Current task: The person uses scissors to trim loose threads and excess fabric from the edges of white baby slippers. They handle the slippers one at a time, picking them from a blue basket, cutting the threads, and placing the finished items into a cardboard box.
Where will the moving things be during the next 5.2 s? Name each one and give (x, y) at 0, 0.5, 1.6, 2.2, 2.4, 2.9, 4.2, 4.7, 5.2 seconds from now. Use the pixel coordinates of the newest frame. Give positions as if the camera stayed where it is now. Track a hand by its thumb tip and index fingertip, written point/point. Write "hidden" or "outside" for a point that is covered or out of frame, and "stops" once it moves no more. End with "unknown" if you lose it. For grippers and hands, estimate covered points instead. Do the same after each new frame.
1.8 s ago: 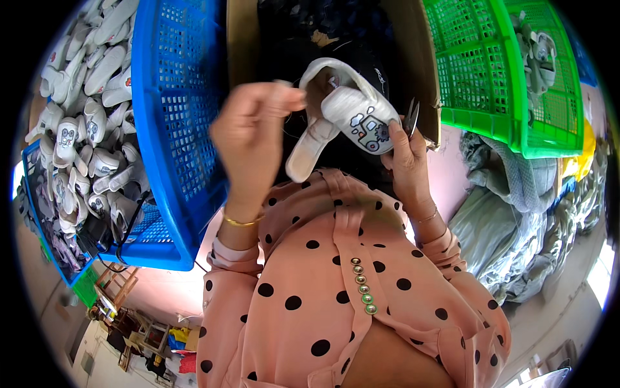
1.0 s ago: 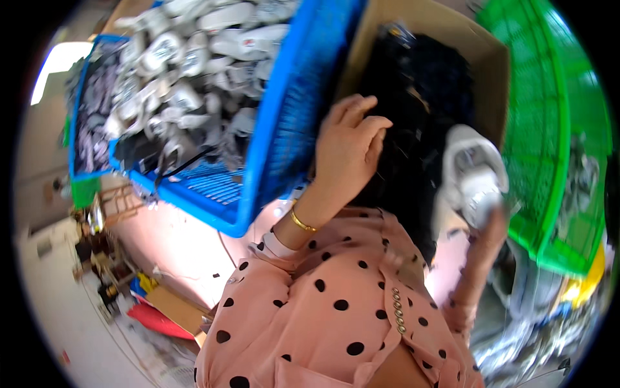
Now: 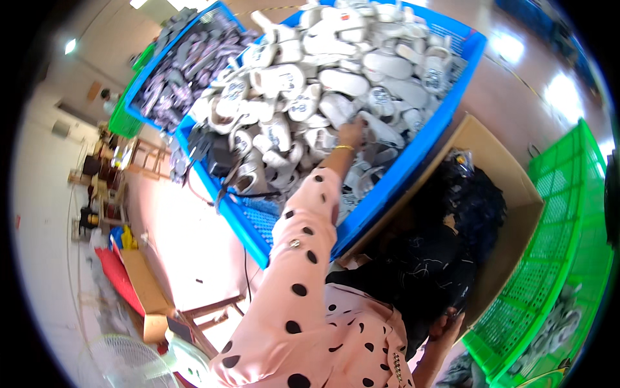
white baby slipper with cartoon print: (382, 130) (390, 112) (418, 322) (407, 328) stops
small metal thread scissors: hidden hidden (446, 335) (433, 340) (445, 343) (443, 332) (439, 331) stops
left hand: (363, 121)/(365, 129) (381, 86)/(378, 86) outside (405, 337)/(433, 312) (409, 335)/(435, 321) (418, 315)/(420, 315) stops
right hand: (464, 314)/(449, 310) (472, 305)/(457, 304) (435, 330)/(427, 346) (423, 338)/(413, 350) (431, 336)/(440, 334) (429, 327)/(439, 320) (426, 326)/(435, 322) stops

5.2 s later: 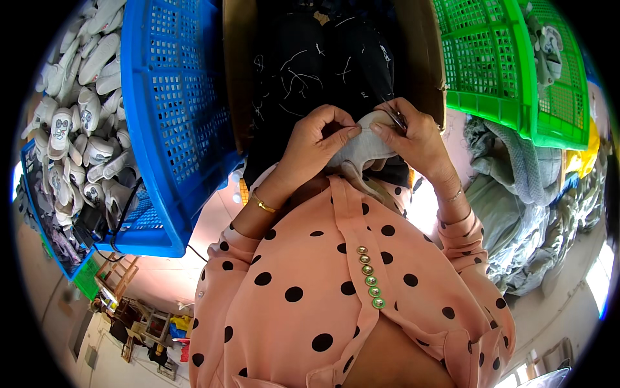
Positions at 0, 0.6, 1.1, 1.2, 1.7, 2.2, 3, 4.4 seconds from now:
white baby slipper with cartoon print: (363, 145) (364, 149) (360, 150) (358, 150) (359, 152) (374, 157) (351, 150) (337, 182)
small metal thread scissors: (396, 117) (392, 121) (393, 122) (393, 122) (393, 123) (404, 136) (368, 99) (359, 151)
left hand: (354, 131)/(352, 126) (358, 129)/(350, 130) (344, 138)/(343, 140) (349, 121)/(349, 126) (365, 124)/(350, 141) (371, 114)/(363, 137) (321, 159)/(331, 122) (333, 131)/(342, 142)
right hand: (372, 128)/(385, 111) (373, 129)/(385, 114) (373, 130)/(385, 115) (373, 130)/(386, 115) (373, 132)/(386, 113) (395, 142)/(412, 136) (364, 106)/(389, 109) (358, 165)/(391, 153)

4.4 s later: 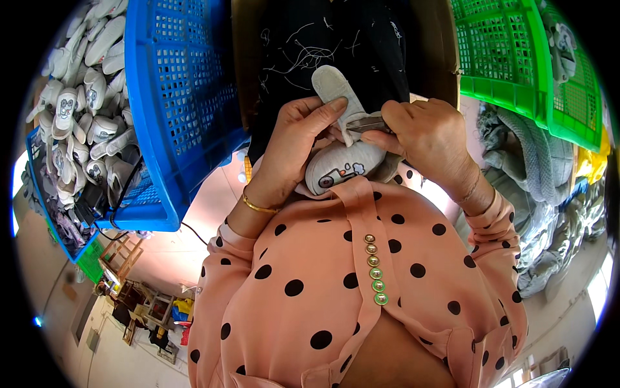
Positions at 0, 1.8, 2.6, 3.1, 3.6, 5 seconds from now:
white baby slipper with cartoon print: (344, 155) (366, 144) (371, 145) (370, 146) (374, 141) (366, 139)
small metal thread scissors: (368, 123) (412, 91) (401, 101) (401, 104) (397, 99) (384, 94)
left hand: (340, 100)/(350, 113) (355, 96)/(362, 103) (352, 97)/(365, 100) (353, 104)/(366, 100) (365, 111)/(373, 99) (363, 108)/(370, 109)
right hand: (367, 138)/(402, 127) (394, 100)/(403, 92) (394, 113)/(429, 110) (392, 115)/(428, 114) (391, 112)/(434, 115) (372, 103)/(411, 104)

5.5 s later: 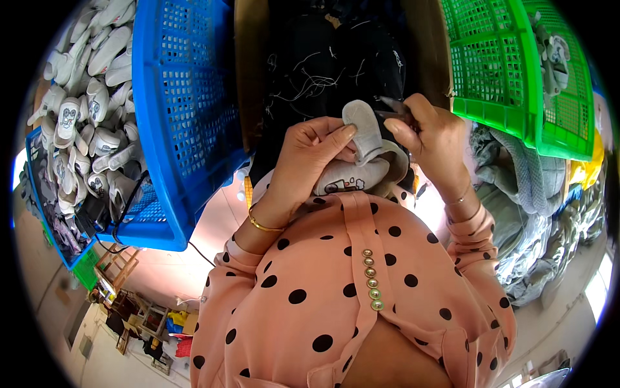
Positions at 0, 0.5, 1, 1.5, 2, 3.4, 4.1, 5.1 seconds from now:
small metal thread scissors: (397, 111) (381, 119) (379, 124) (386, 106) (389, 95) (386, 111) (395, 87) (398, 79)
left hand: (349, 130)/(358, 132) (352, 130)/(358, 123) (353, 135)/(359, 122) (354, 122)/(358, 113) (353, 125)/(354, 115) (353, 122)/(357, 114) (357, 128)/(359, 116) (357, 139)/(354, 131)
right hand: (380, 120)/(409, 120) (372, 129)/(407, 125) (372, 131)/(409, 129) (366, 116)/(368, 116) (370, 106)/(368, 118) (378, 124)/(412, 118) (384, 111)/(401, 106) (381, 90)/(378, 106)

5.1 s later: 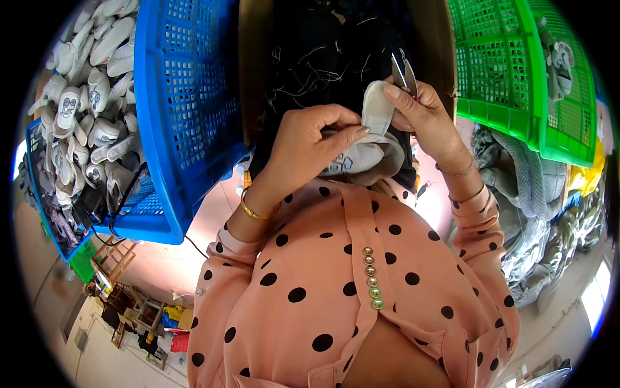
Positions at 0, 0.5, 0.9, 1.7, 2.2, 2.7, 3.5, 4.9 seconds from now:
white baby slipper with cartoon print: (369, 150) (368, 117) (357, 74) (365, 159) (363, 152) (359, 150) (356, 152) (348, 145)
small metal thread scissors: (405, 77) (430, 78) (447, 104) (389, 89) (391, 98) (385, 109) (390, 95) (388, 97)
left hand: (361, 135)/(358, 127) (363, 128)/(356, 118) (376, 125)/(376, 121) (362, 141)/(357, 113) (363, 108)/(364, 104) (361, 103)/(363, 103) (339, 108)/(336, 87) (355, 110)/(347, 104)
right hand: (387, 87)/(383, 102) (399, 83)/(379, 87) (400, 104)/(390, 97) (372, 97)/(358, 97) (387, 108)/(402, 100) (388, 122)/(419, 118) (374, 104)/(374, 115) (376, 109)/(393, 93)

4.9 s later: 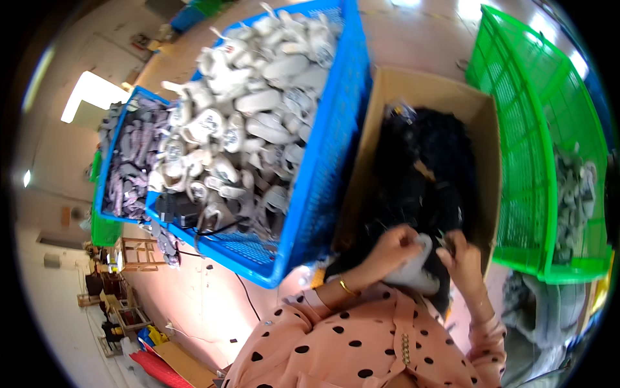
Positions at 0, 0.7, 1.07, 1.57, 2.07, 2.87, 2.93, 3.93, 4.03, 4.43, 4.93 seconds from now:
small metal thread scissors: (445, 242) (444, 245) (442, 247) (444, 250) (443, 247) (446, 238) (451, 235) (453, 239) (448, 247) (444, 248) (429, 243)
left hand: (423, 247)/(419, 242) (419, 240)/(414, 238) (419, 239)/(414, 238) (423, 248)/(418, 246) (424, 247)/(418, 247) (426, 255)/(419, 256) (425, 254)/(418, 255) (418, 246)/(414, 248) (420, 247)/(416, 249) (417, 250)/(413, 252) (403, 260)/(408, 249)
right hand: (436, 248)/(448, 239) (438, 254)/(462, 254) (437, 256)/(462, 257) (441, 260)/(461, 260) (430, 257)/(447, 242) (443, 251)/(448, 243) (449, 245)/(454, 239) (442, 242)/(437, 252) (435, 249)/(433, 254) (432, 250)/(434, 252) (418, 247)/(416, 252)

